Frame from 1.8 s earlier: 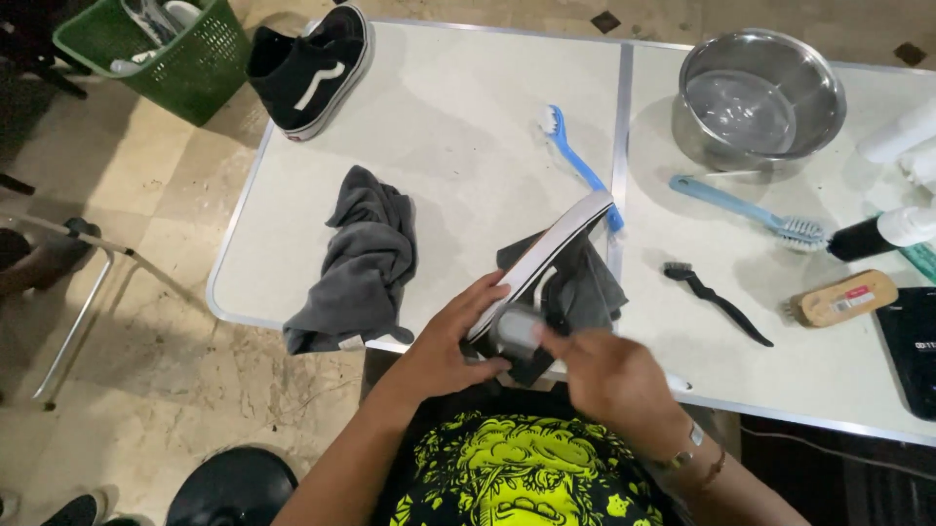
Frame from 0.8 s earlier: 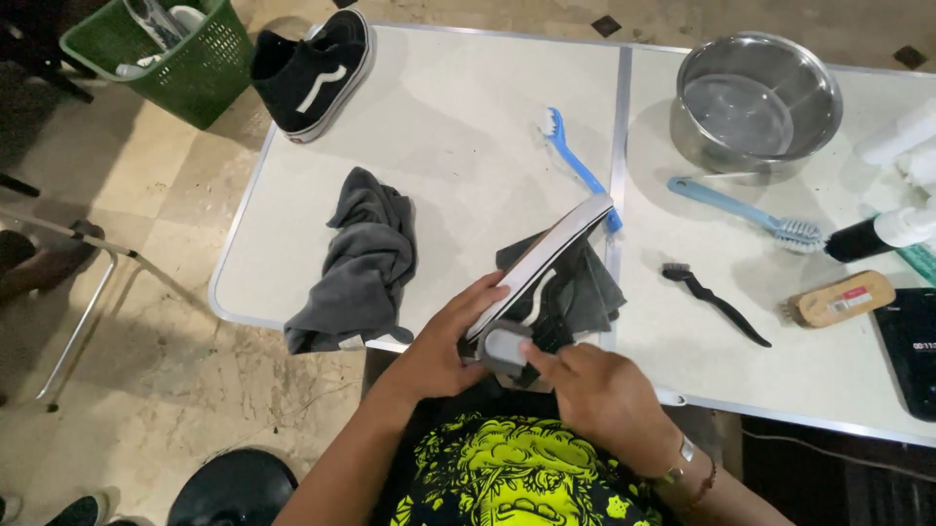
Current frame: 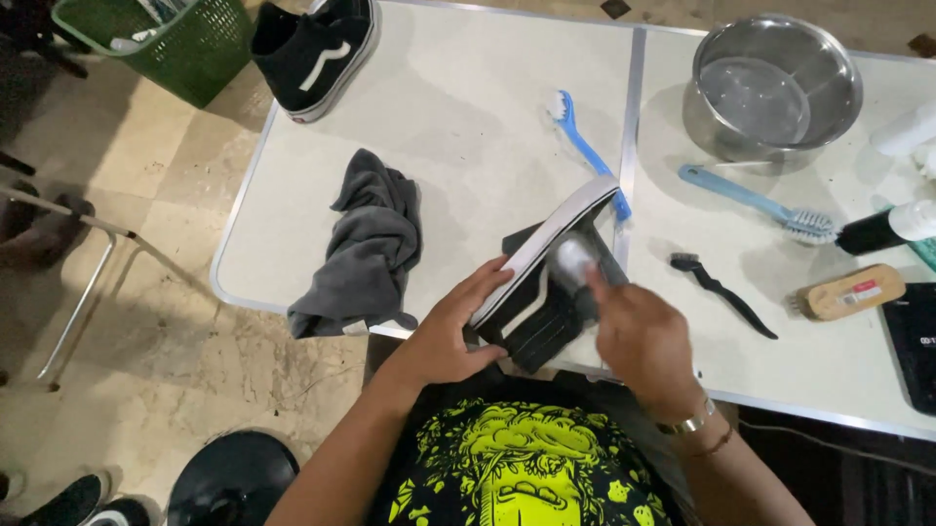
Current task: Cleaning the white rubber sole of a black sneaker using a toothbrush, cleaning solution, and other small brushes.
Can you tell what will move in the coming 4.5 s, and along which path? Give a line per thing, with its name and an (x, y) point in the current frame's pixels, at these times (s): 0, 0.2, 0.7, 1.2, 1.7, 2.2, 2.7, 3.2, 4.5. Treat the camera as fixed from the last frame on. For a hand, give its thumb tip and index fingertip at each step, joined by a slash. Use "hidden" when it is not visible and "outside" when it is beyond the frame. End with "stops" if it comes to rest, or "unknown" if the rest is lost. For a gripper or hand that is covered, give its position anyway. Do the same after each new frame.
gray sponge brush with handle: (585, 270) (538, 321) (587, 266) (544, 314) (559, 305) (560, 302) (543, 321) (603, 257) (561, 301)
right hand: (611, 311)/(585, 282) (578, 336)/(548, 311) (608, 311)/(581, 282) (578, 338)/(551, 313) (591, 325)/(566, 308) (584, 331)/(557, 306) (582, 337)/(555, 312) (612, 299)/(590, 279) (593, 317)/(575, 308)

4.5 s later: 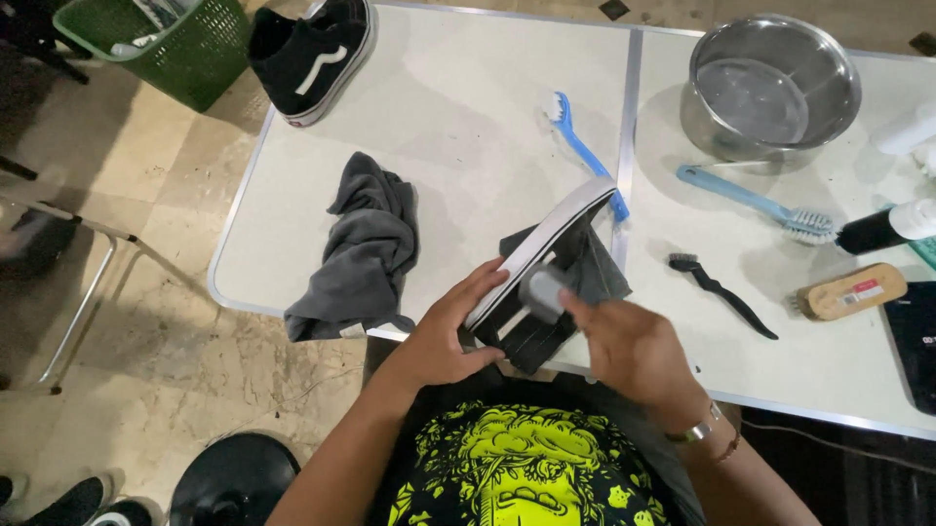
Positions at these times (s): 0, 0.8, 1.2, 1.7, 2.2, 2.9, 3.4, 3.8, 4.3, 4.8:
gray sponge brush with handle: (560, 297) (583, 272) (544, 312) (588, 256) (533, 323) (536, 309) (590, 255) (553, 295) (582, 261) (540, 301)
right hand: (592, 313)/(575, 304) (602, 310)/(578, 291) (580, 324)/(561, 320) (600, 301)/(580, 285) (578, 328)/(547, 314) (583, 322)/(551, 296) (604, 294)/(581, 279) (590, 312)/(559, 296) (602, 293)/(580, 270) (576, 316)/(556, 305)

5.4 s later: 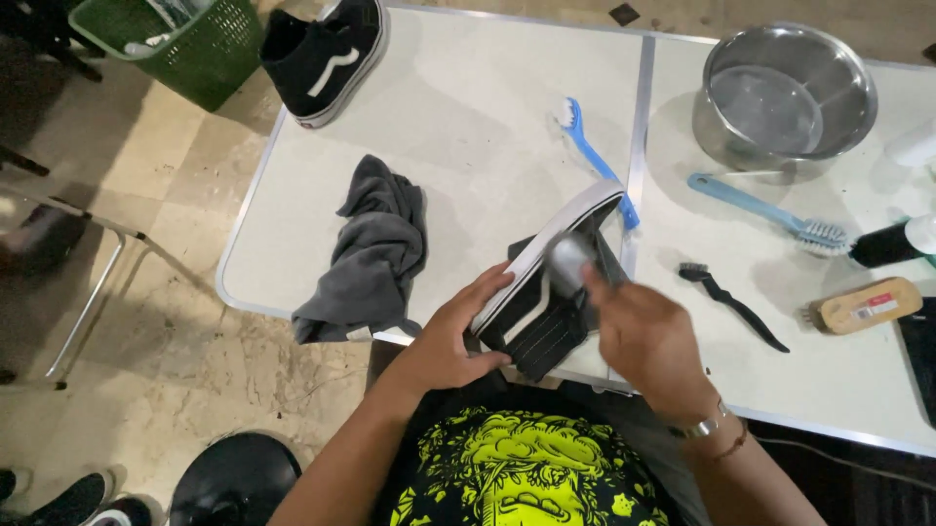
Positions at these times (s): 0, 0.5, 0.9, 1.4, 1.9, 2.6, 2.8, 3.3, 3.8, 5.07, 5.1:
gray sponge brush with handle: (582, 269) (551, 301) (592, 251) (530, 315) (586, 259) (561, 297) (576, 276) (555, 306) (567, 288) (552, 300) (536, 315)
right hand: (599, 302)/(575, 275) (587, 313)/(564, 295) (611, 296)/(583, 270) (579, 323)/(547, 308) (609, 309)/(579, 279) (591, 330)/(559, 303) (607, 313)/(578, 288) (586, 326)/(559, 307) (601, 316)/(573, 296) (580, 320)/(563, 311) (571, 330)/(550, 317)

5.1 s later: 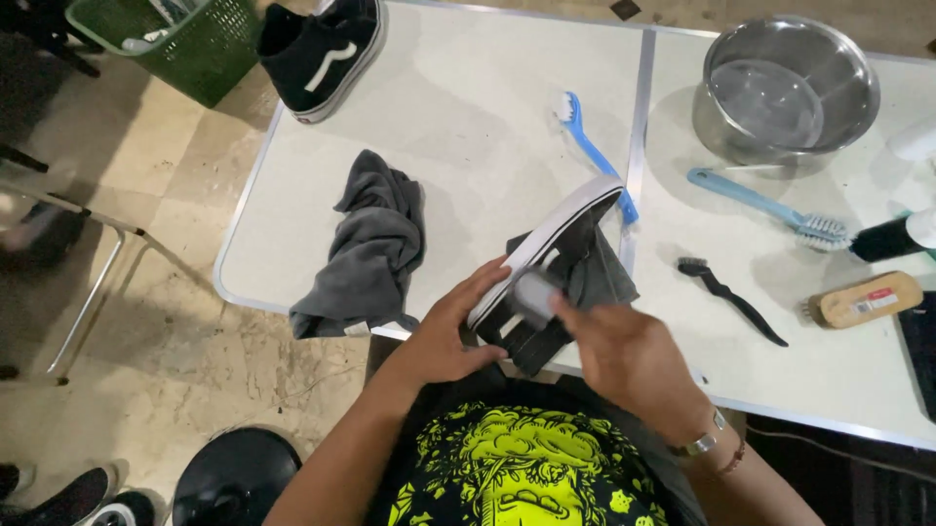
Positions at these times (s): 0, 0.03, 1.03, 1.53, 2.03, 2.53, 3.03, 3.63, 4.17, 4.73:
gray sponge brush with handle: (551, 301) (535, 317) (573, 283) (548, 300) (574, 276) (534, 317) (591, 258) (584, 257) (539, 312) (596, 259)
right hand: (579, 321)/(562, 312) (571, 331)/(549, 318) (595, 311)/(574, 300) (589, 318)/(558, 299) (589, 310)/(572, 294) (568, 323)/(560, 328) (602, 298)/(581, 288) (597, 289)/(591, 299) (564, 328)/(549, 319) (597, 294)/(589, 301)

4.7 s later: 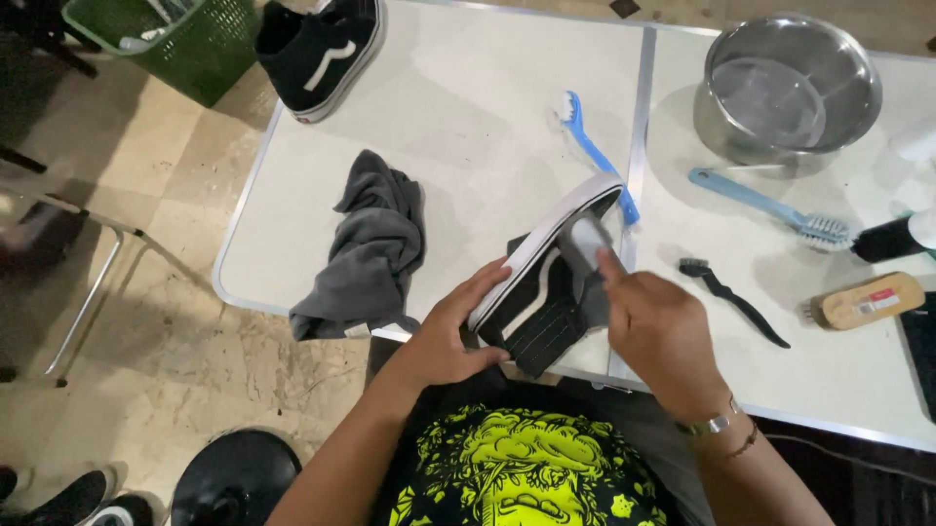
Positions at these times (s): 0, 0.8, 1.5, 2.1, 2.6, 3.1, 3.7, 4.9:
black high-top sneaker: (541, 278) (544, 271) (539, 270) (544, 274) (524, 253) (524, 235) (523, 228) (535, 214)
gray sponge brush with handle: (598, 253) (532, 319) (529, 317) (603, 291) (589, 261) (568, 259) (561, 234) (624, 225)
left hand: (512, 356)/(506, 265) (510, 359)/(510, 269) (510, 355)/(508, 267) (512, 355)/(510, 266) (471, 293)/(485, 219) (487, 336)/(510, 309) (527, 296)/(522, 314) (539, 245)/(553, 231)
right hand: (599, 287)/(591, 295) (561, 328)/(559, 334) (565, 327)/(548, 314) (578, 316)/(580, 308) (536, 293)/(551, 279) (526, 281)/(535, 270) (515, 252)/(526, 249) (646, 246)/(637, 223)

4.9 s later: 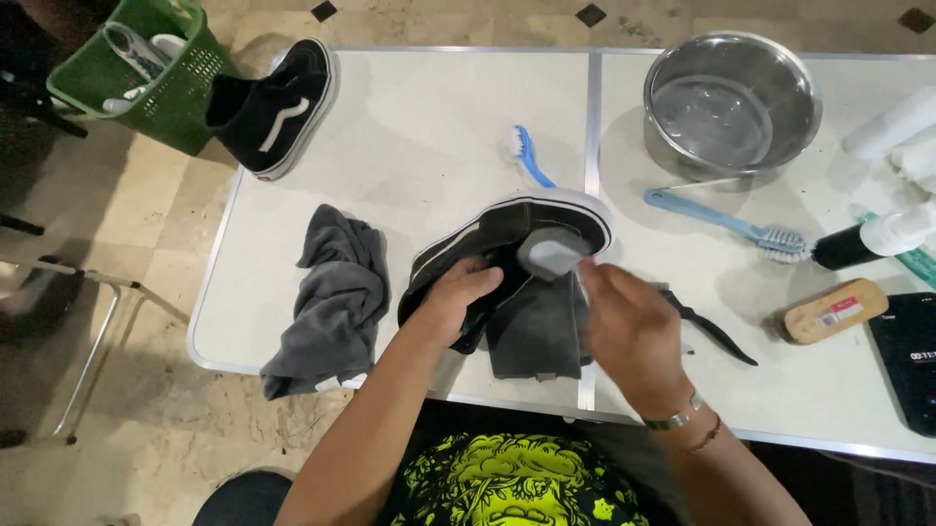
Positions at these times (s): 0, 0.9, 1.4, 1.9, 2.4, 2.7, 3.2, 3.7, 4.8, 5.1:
black high-top sneaker: (494, 251) (483, 243) (470, 256) (460, 256) (455, 247) (455, 246) (458, 243) (457, 239) (462, 244) (455, 249)
gray sponge brush with handle: (575, 262) (577, 257) (511, 340) (499, 344) (504, 303) (487, 312) (485, 299) (495, 268) (503, 257) (484, 359)
left hand: (499, 283)/(515, 266) (411, 261)/(471, 225) (390, 261)/(452, 237) (386, 253)/(447, 236) (389, 248)/(439, 241) (397, 240)/(443, 236) (407, 242)/(446, 236) (412, 235)/(447, 229) (415, 232)/(451, 226) (413, 225)/(445, 224)
right hand: (598, 281)/(587, 259) (579, 299)/(571, 275) (551, 355)/(524, 329) (524, 360)/(512, 328) (526, 330)/(510, 312) (516, 319)/(498, 311) (521, 323)/(508, 307) (507, 347)/(493, 334) (533, 269)/(518, 260) (512, 334)/(495, 338)

